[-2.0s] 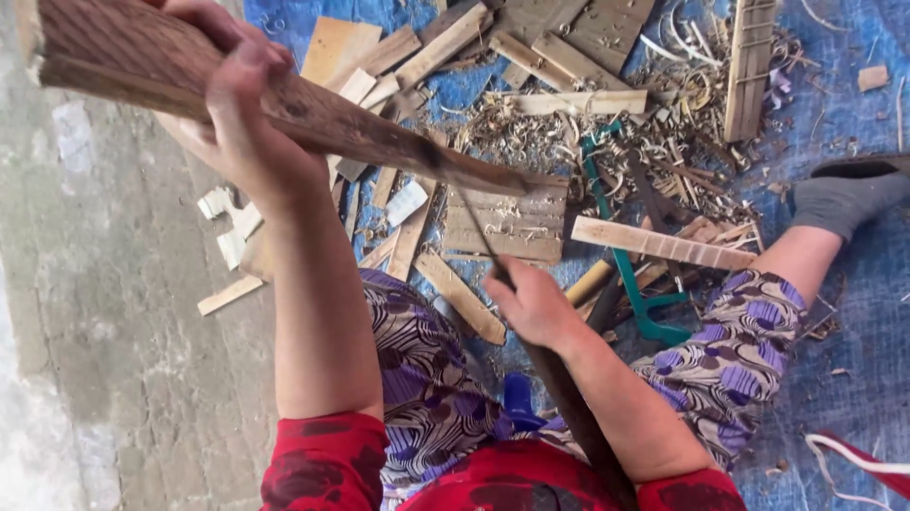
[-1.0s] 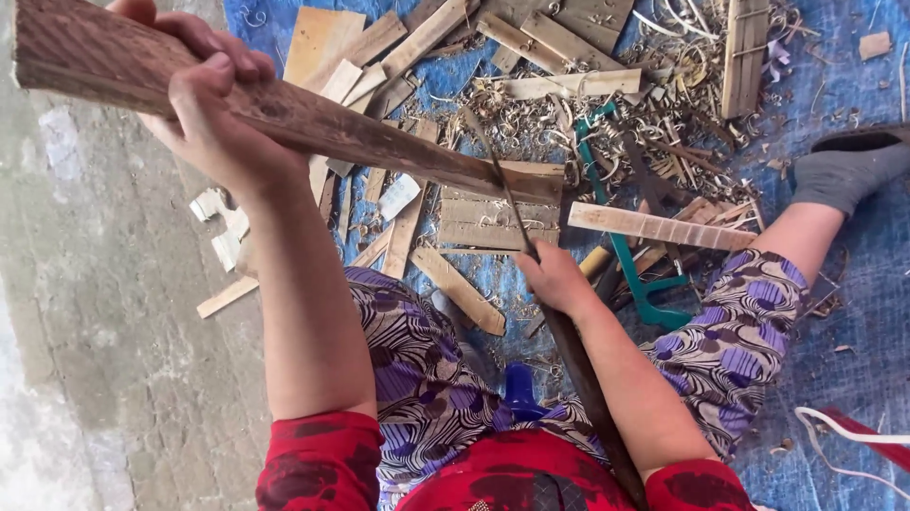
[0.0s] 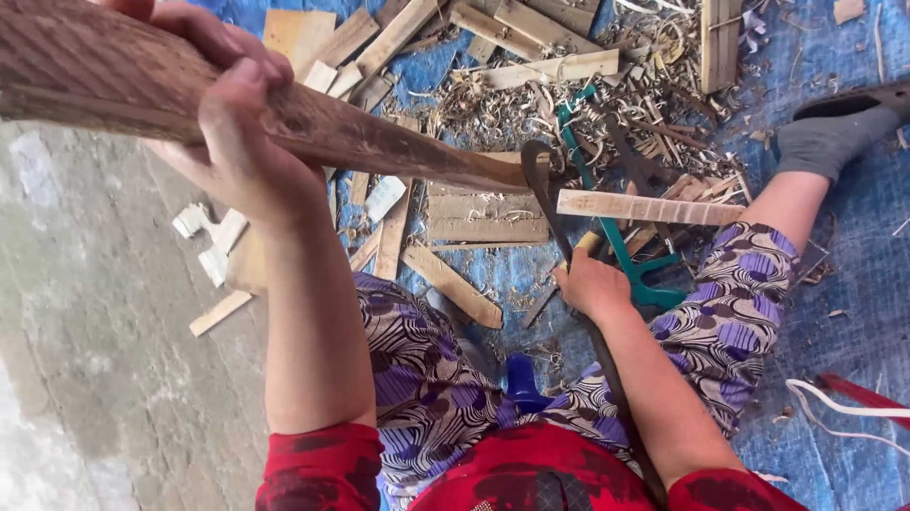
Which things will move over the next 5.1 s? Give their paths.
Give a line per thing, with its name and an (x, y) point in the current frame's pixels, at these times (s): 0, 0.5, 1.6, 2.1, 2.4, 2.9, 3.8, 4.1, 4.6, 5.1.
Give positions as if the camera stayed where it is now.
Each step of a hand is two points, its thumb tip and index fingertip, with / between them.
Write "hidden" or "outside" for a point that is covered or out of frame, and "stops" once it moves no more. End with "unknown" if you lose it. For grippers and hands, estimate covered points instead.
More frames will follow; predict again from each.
long brown wooden plank: (330, 131) (377, 128) (378, 123) (342, 110) (342, 89) (352, 97) (599, 53) (594, 147) (536, 195) (573, 166)
long-handled curved knife: (583, 295) (614, 274) (614, 274) (608, 246) (589, 291) (575, 294) (633, 366) (605, 350) (609, 328) (643, 331)
left hand: (245, 72)/outside (364, 107)/(309, 13) (400, 109)/(339, 25) (288, 57)/(272, 18) (313, 42)/outside (318, 35)/outside (535, 129)/(547, 85) (564, 159)/(582, 134) (562, 238)/(535, 244) (511, 149)/(506, 176)
right hand: (560, 272)/(582, 267) (503, 206)/(508, 193) (513, 193)/(513, 190) (581, 230)/(599, 198) (547, 237)/(550, 233) (547, 258)/(550, 254) (605, 332)/(598, 330) (576, 310)/(565, 302) (584, 300)/(571, 289) (621, 301)/(601, 284)

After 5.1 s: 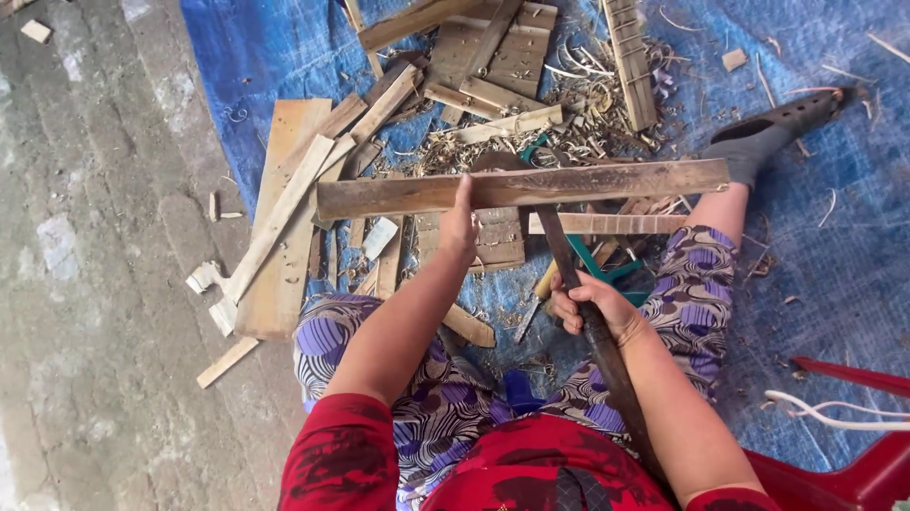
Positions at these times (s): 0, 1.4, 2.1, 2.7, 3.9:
long brown wooden plank: (522, 189) (330, 143) (312, 155) (312, 162) (307, 141)
long-handled curved knife: (584, 305) (467, 226) (479, 250) (503, 278) (510, 262)
left hand: (466, 176)/(469, 205) (288, 104)/(267, 93) (251, 116)/(217, 103) (281, 135)/(235, 115) (239, 100)/(249, 105)
right hand: (573, 294)/(555, 282) (473, 256)/(473, 234) (468, 239)/(481, 246) (505, 261)/(509, 260) (509, 242)/(515, 247)

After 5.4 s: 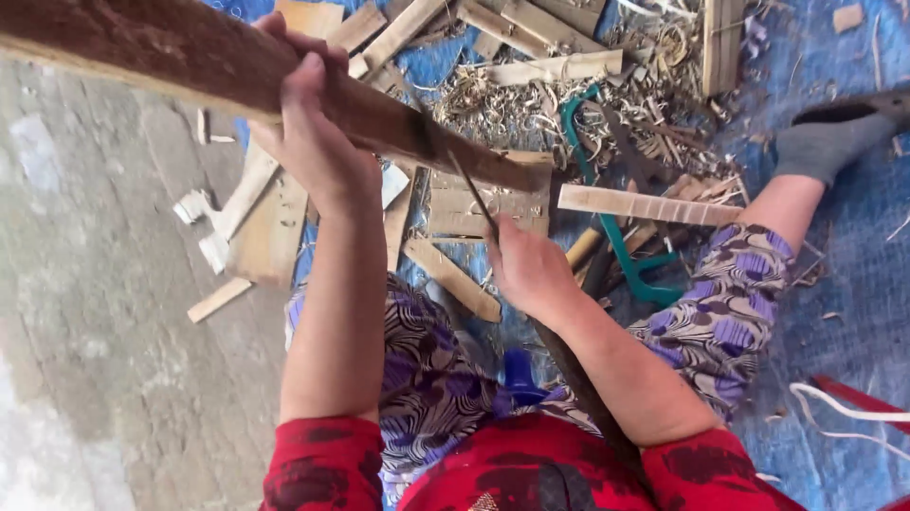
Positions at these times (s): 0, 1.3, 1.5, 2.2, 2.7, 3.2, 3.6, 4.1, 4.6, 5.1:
long brown wooden plank: (348, 108) (332, 120) (335, 125) (340, 115) (336, 110) (262, 146) (282, 132) (333, 113) (334, 122) (322, 123)
long-handled curved knife: (523, 291) (554, 278) (535, 292) (519, 294) (564, 275) (598, 271) (610, 281) (542, 287) (531, 289) (523, 296)
left hand: (313, 70)/(276, 19) (295, 86)/(252, 33) (288, 84)/(242, 39) (269, 71)/(226, 21) (264, 65)/(224, 12) (104, 129)/(60, 81) (161, 91)/(128, 65) (271, 71)/(242, 47) (297, 88)/(264, 58) (273, 86)/(238, 57)
right hand: (492, 240)/(503, 231) (532, 234)/(538, 235) (506, 240)/(515, 243) (489, 261)/(501, 247) (534, 227)/(534, 231) (587, 227)/(589, 229) (596, 227)/(598, 237) (506, 223)/(515, 237) (498, 243)/(502, 239) (489, 253)/(495, 248)

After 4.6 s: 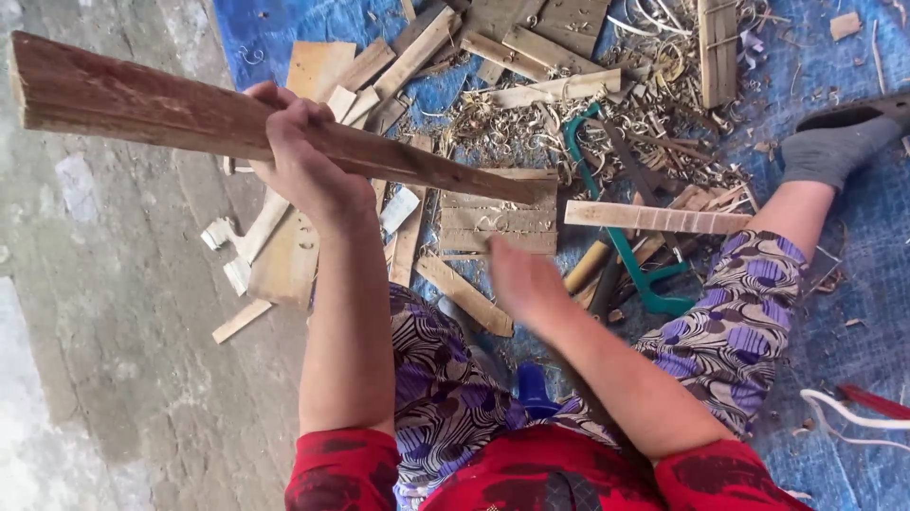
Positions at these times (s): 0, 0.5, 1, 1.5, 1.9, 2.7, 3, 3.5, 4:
long-handled curved knife: (529, 301) (522, 308) (516, 301) (530, 307) (545, 280) (528, 295) (546, 293) (534, 299) (541, 299)
left hand: (299, 115)/(269, 89) (277, 114)/(245, 88) (275, 115)/(244, 88) (301, 110)/(270, 78) (295, 109)/(258, 75) (295, 119)/(261, 86) (292, 121)/(263, 88) (278, 118)/(250, 92) (283, 105)/(263, 86)
right hand: (495, 257)/(500, 253) (487, 267)/(493, 262) (483, 276)/(486, 260) (495, 279)/(490, 267) (517, 236)/(527, 239) (497, 276)/(493, 262) (514, 249)/(523, 256) (501, 256)/(513, 259) (505, 252)/(518, 254)

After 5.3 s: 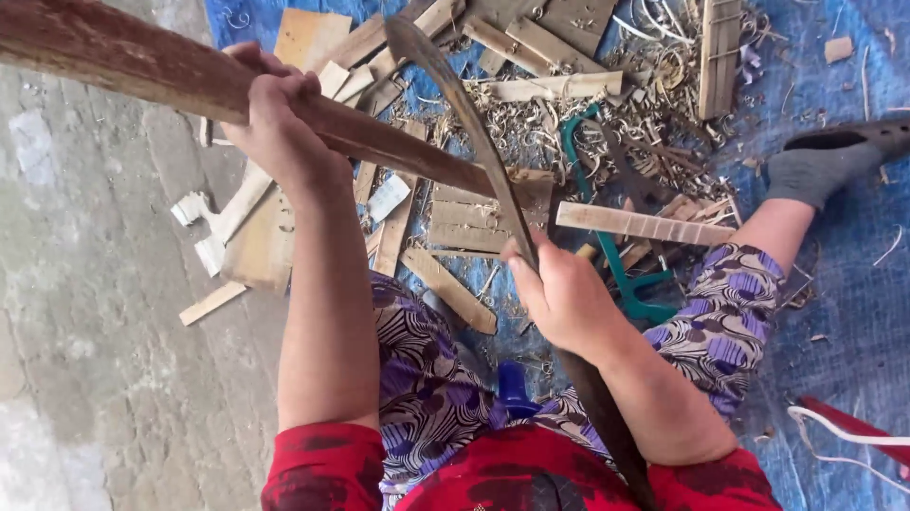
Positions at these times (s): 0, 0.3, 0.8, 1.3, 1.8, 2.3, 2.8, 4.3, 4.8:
long brown wooden plank: (334, 125) (333, 123) (337, 124) (350, 119) (356, 127) (364, 112) (380, 119) (355, 120) (353, 112)
long-handled curved knife: (549, 298) (542, 298) (532, 299) (535, 297) (554, 305) (551, 302) (551, 304) (545, 291) (551, 278)
left hand: (290, 85)/(257, 52) (299, 86)/(270, 51) (296, 78)/(264, 46) (318, 74)/(289, 39) (320, 87)/(293, 52) (330, 73)/(321, 24) (362, 80)/(339, 47) (316, 82)/(290, 45) (313, 89)/(289, 14)
right hand: (518, 266)/(508, 256) (514, 249)/(522, 252) (502, 252)/(510, 254) (505, 246)/(512, 255) (518, 256)/(524, 250) (524, 253)/(531, 256) (515, 264)/(524, 255) (516, 257)/(519, 248) (521, 238)/(521, 229)

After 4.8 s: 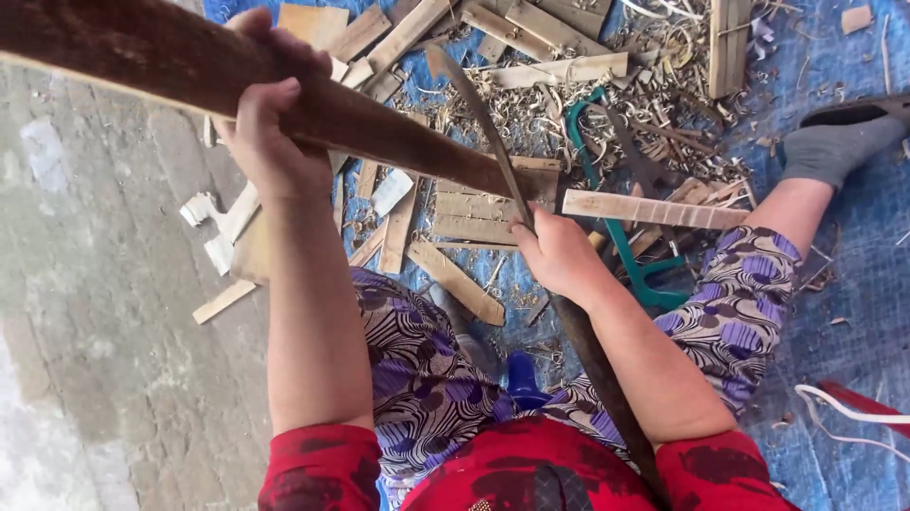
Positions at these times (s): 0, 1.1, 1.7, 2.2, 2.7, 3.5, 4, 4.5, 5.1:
long brown wooden plank: (334, 116) (323, 132) (330, 119) (329, 127) (343, 123) (334, 134) (352, 134) (362, 137) (384, 94)
long-handled curved knife: (552, 273) (537, 290) (548, 288) (551, 289) (546, 297) (555, 293) (539, 300) (535, 297) (557, 282)
left hand: (293, 96)/(261, 22) (292, 115)/(248, 65) (303, 93)/(266, 35) (293, 97)/(251, 49) (295, 98)/(249, 37) (302, 115)/(263, 61) (289, 96)/(243, 48) (380, 70)/(347, 76) (379, 71)/(362, 24)
right hand: (519, 234)/(519, 224) (509, 237)/(518, 248) (515, 240)/(510, 248) (528, 243)/(533, 245) (519, 231)/(521, 234) (528, 242)/(537, 251) (501, 236)/(504, 238) (515, 262)/(513, 268) (516, 232)/(537, 243)

